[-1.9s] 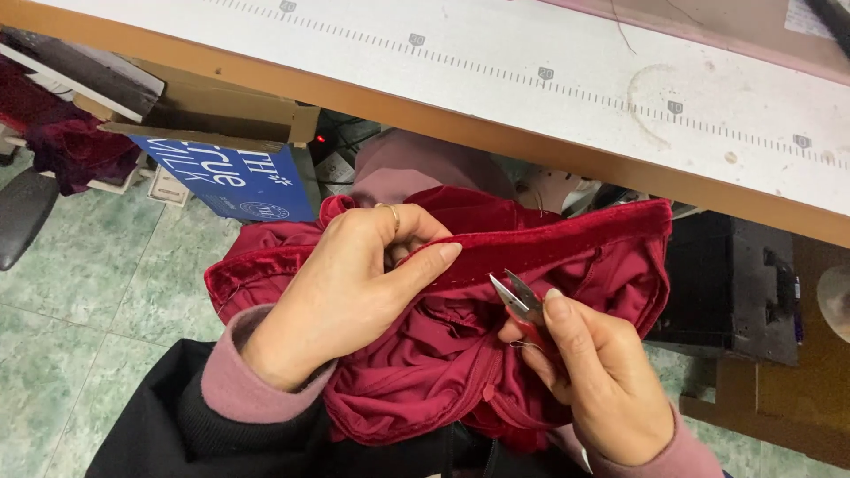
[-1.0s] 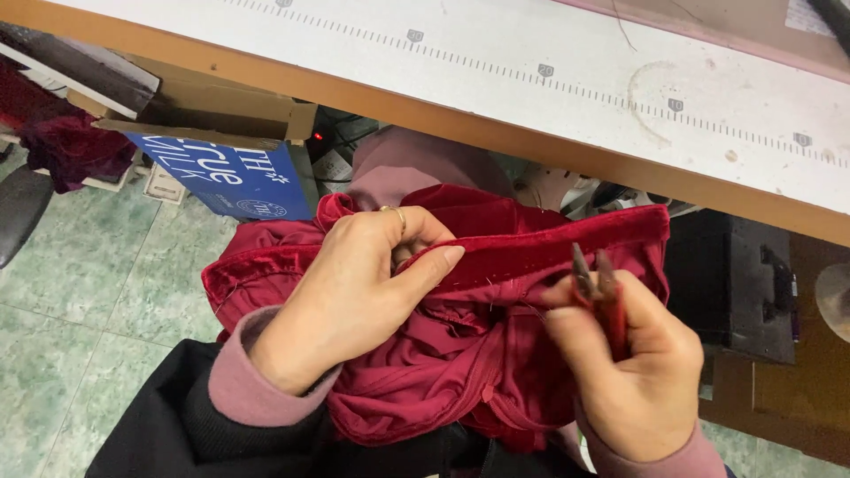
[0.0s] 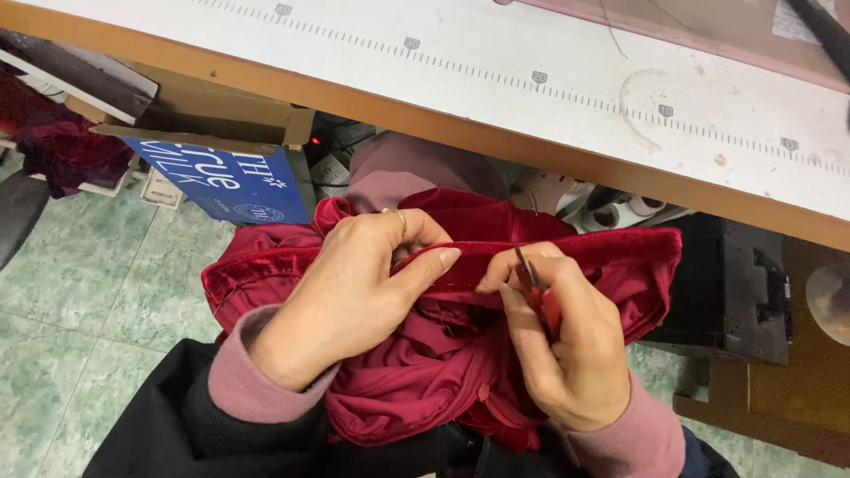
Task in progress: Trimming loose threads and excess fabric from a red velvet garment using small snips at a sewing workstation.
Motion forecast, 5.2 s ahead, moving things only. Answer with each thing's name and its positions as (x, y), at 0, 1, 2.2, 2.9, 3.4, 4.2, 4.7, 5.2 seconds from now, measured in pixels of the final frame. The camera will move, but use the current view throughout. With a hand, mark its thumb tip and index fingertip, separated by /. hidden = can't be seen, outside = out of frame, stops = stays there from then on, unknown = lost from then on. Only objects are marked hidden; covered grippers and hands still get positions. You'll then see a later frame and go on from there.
red velvet garment: (454, 329) (445, 323) (430, 326) (427, 323) (429, 324) (432, 318) (421, 316) (424, 320)
small red thread snips: (541, 295) (610, 283) (469, 327) (466, 321) (466, 322) (493, 341) (490, 305) (493, 304)
left hand: (454, 252)/(450, 261) (432, 232)/(427, 258) (425, 269)/(414, 279) (425, 268)/(415, 281) (438, 267)/(421, 289) (441, 253)/(431, 271) (415, 271)/(407, 284) (423, 277)/(418, 282)
right hand: (516, 287)/(508, 287) (561, 289)/(554, 287) (492, 323)/(442, 353) (487, 315)/(439, 350) (492, 306)/(439, 350) (529, 330)/(495, 390) (506, 309)/(463, 335) (460, 313)/(470, 296)

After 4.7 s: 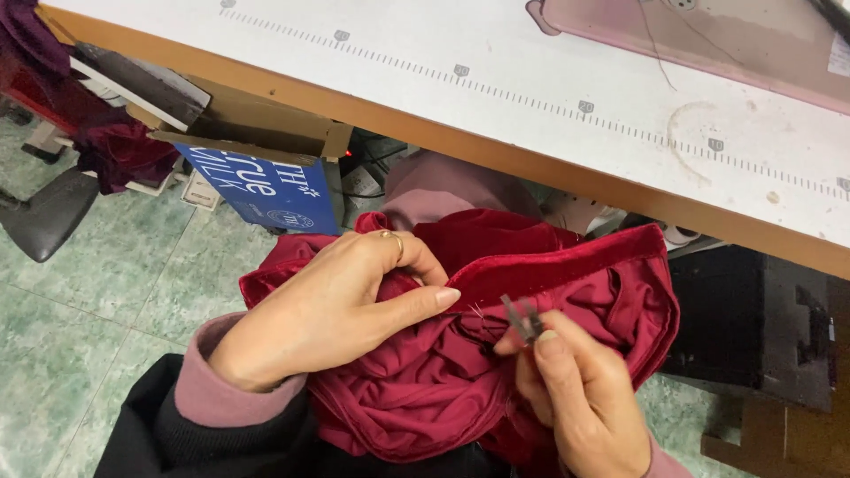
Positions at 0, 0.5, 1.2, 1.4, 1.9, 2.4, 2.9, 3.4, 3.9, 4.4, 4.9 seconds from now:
small red thread snips: (527, 328) (532, 328) (520, 338) (520, 335) (526, 333) (570, 349) (677, 304) (547, 340) (506, 354) (504, 350) (497, 353)
loose white thread: (475, 311) (475, 311) (475, 311) (475, 311) (475, 311) (475, 311) (577, 307) (491, 372) (494, 395) (492, 395) hidden
left hand: (457, 289)/(446, 301) (463, 296)/(456, 300) (478, 294)/(468, 302) (478, 294)/(468, 303) (480, 294)/(469, 302) (477, 294)/(466, 304) (476, 292)/(465, 302) (446, 308)/(440, 306) (454, 323)/(457, 310) (452, 326)/(458, 312) (450, 330)/(458, 311)
right hand: (544, 334)/(496, 356) (498, 334)/(509, 318) (520, 351)/(502, 381) (519, 348)/(501, 380) (527, 343)/(499, 372) (518, 342)/(532, 306) (600, 297)/(610, 308) (515, 358)/(499, 343) (523, 358)/(476, 381) (521, 354)/(476, 377) (513, 356)/(474, 384)

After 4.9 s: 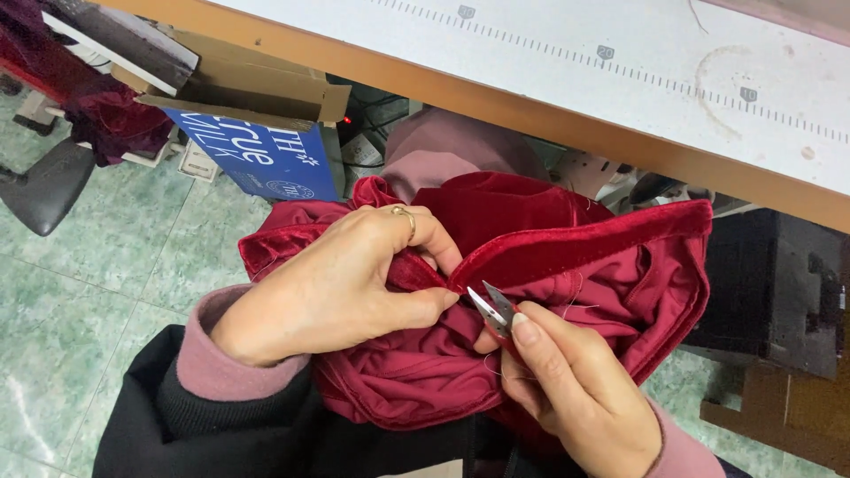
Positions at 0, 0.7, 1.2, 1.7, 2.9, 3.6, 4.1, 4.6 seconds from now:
red velvet garment: (467, 308) (466, 307) (465, 308) (471, 309) (522, 275) (515, 292) stops
small red thread snips: (502, 320) (495, 319) (496, 325) (511, 312) (766, 282) (793, 299) (761, 319) (731, 293)
loose white thread: hidden hidden hidden hidden (667, 287) (628, 241) (622, 260) (630, 269)
left hand: (453, 296)/(461, 276) (457, 292)/(462, 281) (456, 292)/(452, 279) (460, 292)/(455, 279) (632, 303)/(617, 306) (613, 240)/(600, 243) (608, 256)/(613, 241) (623, 269)/(632, 255)
right hand: (519, 323)/(477, 352) (512, 321)/(470, 356) (514, 325)/(467, 357) (533, 328)/(486, 350) (754, 287)/(690, 273) (800, 295)/(693, 270) (691, 289)/(675, 276) (636, 277)/(634, 266)

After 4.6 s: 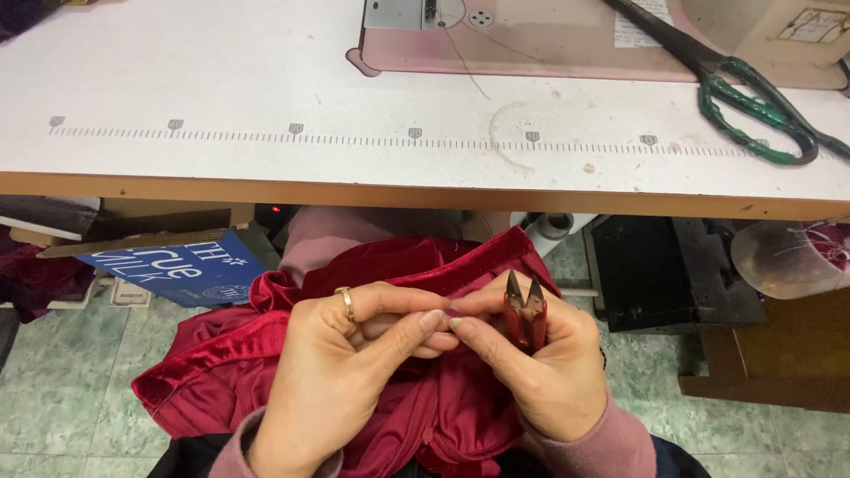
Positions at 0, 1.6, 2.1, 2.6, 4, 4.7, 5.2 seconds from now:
red velvet garment: (385, 352) (385, 352) (375, 339) (333, 371) (332, 380) (332, 380) (339, 378)
small red thread snips: (526, 312) outside (759, 229) (382, 380) (358, 323) (343, 318) (387, 317)
right hand: (455, 320)/(454, 311) outside (705, 219)/(662, 260) (395, 351)/(354, 397) (356, 345)/(377, 333) (334, 343)/(362, 336) (365, 354)/(360, 321)

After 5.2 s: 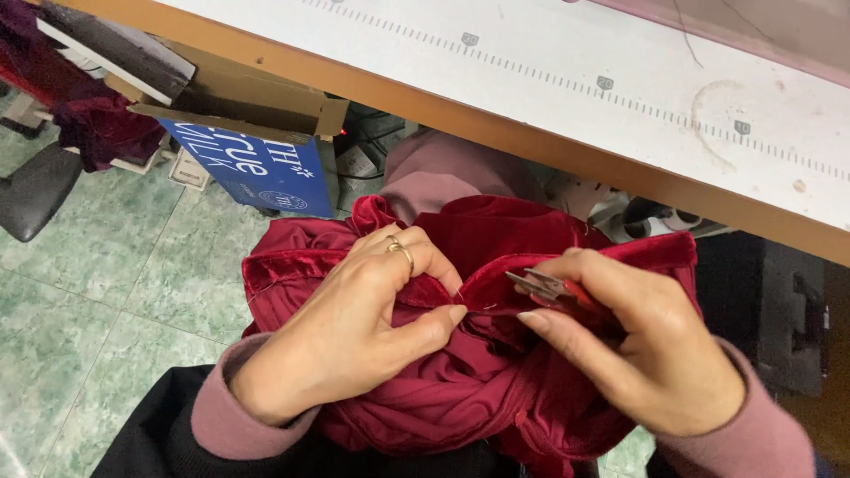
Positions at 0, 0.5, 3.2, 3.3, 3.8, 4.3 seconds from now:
red velvet garment: (471, 339) (471, 335) hidden (471, 286) (493, 332) (463, 331)
small red thread snips: (558, 292) (508, 312) outside outside outside (750, 291)
right hand: (523, 326)/(518, 286) (511, 316)/(506, 309) outside outside outside/(844, 306) (688, 284)/(676, 262)

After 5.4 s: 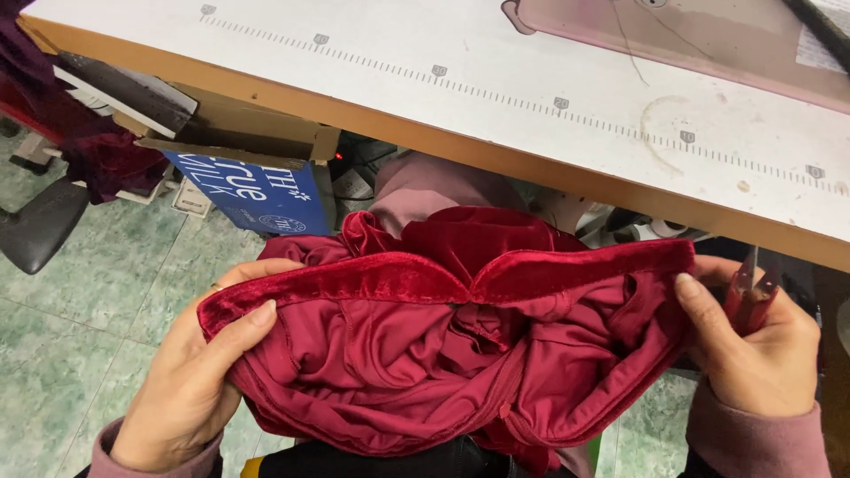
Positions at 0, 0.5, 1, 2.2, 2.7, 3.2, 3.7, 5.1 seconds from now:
red velvet garment: (445, 335) (433, 336) (413, 335) (411, 338) (415, 336) (427, 334) stops
small red thread snips: (752, 292) (712, 323) (491, 347) (495, 321) (488, 330) (478, 337) (472, 342) (481, 335)
left hand: (271, 306)/(299, 271) (275, 309)/(301, 271) (248, 317)/(290, 279) (251, 331)/(288, 301) (259, 331)/(270, 258) (417, 279)/(425, 250) (426, 278)/(429, 283) (432, 286)/(438, 294)
right hand: (681, 280)/(685, 266) (650, 302)/(653, 279) (509, 335)/(442, 343) (516, 303)/(444, 331) (507, 308)/(443, 349) (496, 316)/(432, 353) (491, 320)/(428, 360) (501, 308)/(447, 360)

